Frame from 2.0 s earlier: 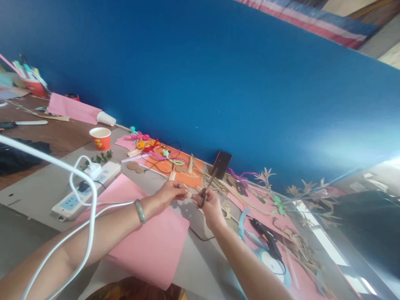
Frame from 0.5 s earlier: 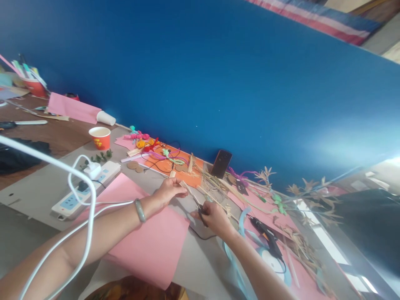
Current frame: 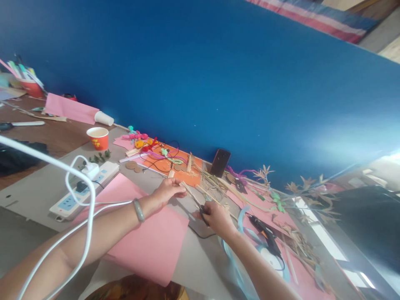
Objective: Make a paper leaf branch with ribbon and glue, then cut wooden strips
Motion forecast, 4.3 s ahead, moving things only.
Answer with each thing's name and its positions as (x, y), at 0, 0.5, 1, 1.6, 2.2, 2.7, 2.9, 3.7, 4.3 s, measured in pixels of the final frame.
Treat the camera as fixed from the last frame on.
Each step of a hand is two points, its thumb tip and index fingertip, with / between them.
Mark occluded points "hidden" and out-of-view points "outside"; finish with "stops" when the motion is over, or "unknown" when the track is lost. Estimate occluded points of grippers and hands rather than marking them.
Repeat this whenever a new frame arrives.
thin pale wooden strip: (185, 187) (188, 191) (191, 196) (188, 194) (187, 190) (188, 191) (188, 191) (189, 193) (190, 196)
left hand: (187, 189)/(182, 185) (190, 194)/(186, 191) (192, 199)/(187, 195) (190, 192)/(186, 191) (188, 191)/(184, 186) (189, 192)/(184, 187) (189, 194)/(185, 188) (190, 195)/(185, 188) (191, 198)/(186, 191)
right hand: (196, 211)/(208, 217) (193, 213)/(206, 218) (195, 218)/(206, 224) (201, 221)/(212, 221) (195, 220)/(208, 221) stops

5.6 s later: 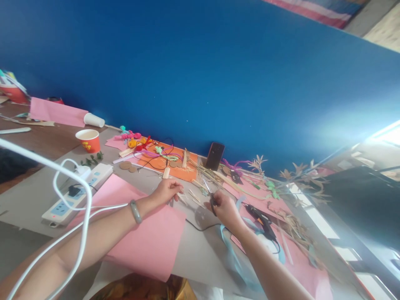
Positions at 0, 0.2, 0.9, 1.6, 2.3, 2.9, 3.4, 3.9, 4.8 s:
black-handled scissors: (211, 197) (210, 196) (209, 197) (210, 197) (191, 193) (190, 183) (195, 184) (203, 182) (207, 185)
thin pale wooden strip: (181, 197) (182, 198) (185, 201) stops
wide pale wooden strip: hidden hidden (172, 182) (172, 182) (172, 182) (174, 183) (183, 188) stops
left hand: (184, 188)/(182, 189) (184, 190)/(183, 192) (177, 198)/(180, 200) (178, 202)/(185, 200) (165, 176)/(172, 175) (175, 183)/(177, 185) (184, 188)/(182, 186) (187, 191)/(182, 186) (189, 192)/(189, 193)
right hand: (207, 203)/(215, 204) (207, 203)/(215, 205) (206, 204)/(214, 206) (206, 203)/(215, 206) (193, 202)/(195, 201) (186, 189)/(189, 185) (184, 191)/(192, 189) (188, 188)/(197, 188) (192, 188)/(201, 189)

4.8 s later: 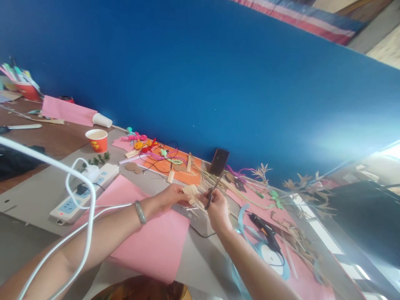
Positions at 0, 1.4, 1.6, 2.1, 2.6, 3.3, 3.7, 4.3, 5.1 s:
black-handled scissors: (212, 191) (214, 190) (204, 196) (198, 206) (195, 206) (194, 207) (195, 206) (195, 208) (189, 186)
wide pale wooden strip: (191, 193) (188, 186) (186, 180) (185, 181) (185, 184) (186, 185) (186, 187) (187, 189) (181, 188)
left hand: (195, 198)/(194, 198) (187, 190)/(187, 189) (186, 184)/(185, 185) (186, 184)/(181, 185) (187, 188)/(181, 188) (188, 189)/(181, 190) (189, 192)/(182, 192) (189, 193)/(182, 193) (178, 190)/(180, 188)
right hand: (198, 193)/(207, 195) (199, 192)/(208, 194) (194, 201)/(202, 200) (191, 214)/(202, 220) (187, 211)/(197, 217) (186, 212)/(197, 220) (185, 210)/(197, 220) (186, 212)/(197, 224) (189, 193)/(191, 192)

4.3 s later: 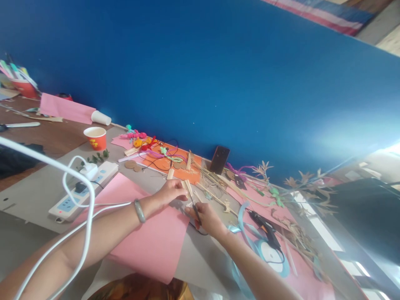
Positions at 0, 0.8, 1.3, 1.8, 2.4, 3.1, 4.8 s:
black-handled scissors: (194, 206) (189, 184) (202, 186) (207, 187) (210, 186) (205, 188) (257, 215)
left hand: (189, 191)/(181, 191) (177, 188)/(180, 185) (193, 190)/(185, 192) (193, 190)/(190, 191) (192, 192)/(188, 187) (192, 187)/(188, 190) (188, 187)/(184, 185)
right hand: (185, 210)/(197, 222) (188, 191)/(190, 190) (190, 191)/(197, 188) (192, 192)/(201, 192) (195, 190)/(203, 192) (192, 189)/(200, 191) (236, 217)/(233, 216)

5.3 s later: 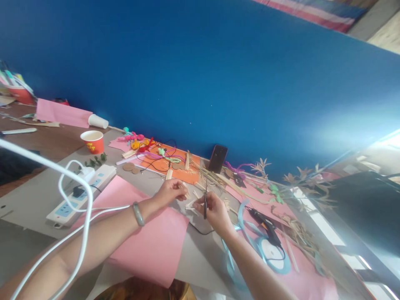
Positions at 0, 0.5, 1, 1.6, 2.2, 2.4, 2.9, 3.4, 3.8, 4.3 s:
black-handled scissors: (206, 200) (205, 184) (205, 186) (203, 198) (198, 203) (198, 204) (198, 204) (198, 205) (199, 206) (199, 208)
right hand: (194, 203)/(202, 202) (192, 190)/(199, 190) (193, 191)/(201, 191) (197, 207)/(206, 206) (190, 212)/(203, 213) (190, 212)/(203, 213) (191, 213)/(204, 214) (190, 213)/(203, 214) (191, 212)/(206, 215) (193, 212)/(207, 218)

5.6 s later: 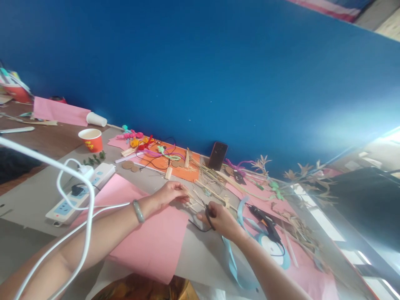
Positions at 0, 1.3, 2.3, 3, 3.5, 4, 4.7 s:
black-handled scissors: (206, 208) (204, 210) (204, 210) (205, 212) (204, 213) (207, 198) (211, 192)
wide pale wooden strip: (190, 193) (191, 193) (189, 193) (189, 196) (190, 198) (193, 205) (193, 198)
left hand: (191, 192)/(187, 192) (191, 191)/(189, 194) (192, 196)/(188, 198) (193, 199)/(188, 202) (193, 202)/(187, 204) (195, 202)/(190, 204) (194, 193)/(190, 198)
right hand: (200, 216)/(212, 216) (200, 220)/(213, 220) (200, 216)/(212, 220) (203, 216)/(211, 219) (205, 218)/(211, 221) (196, 206)/(206, 206) (196, 196)/(204, 198)

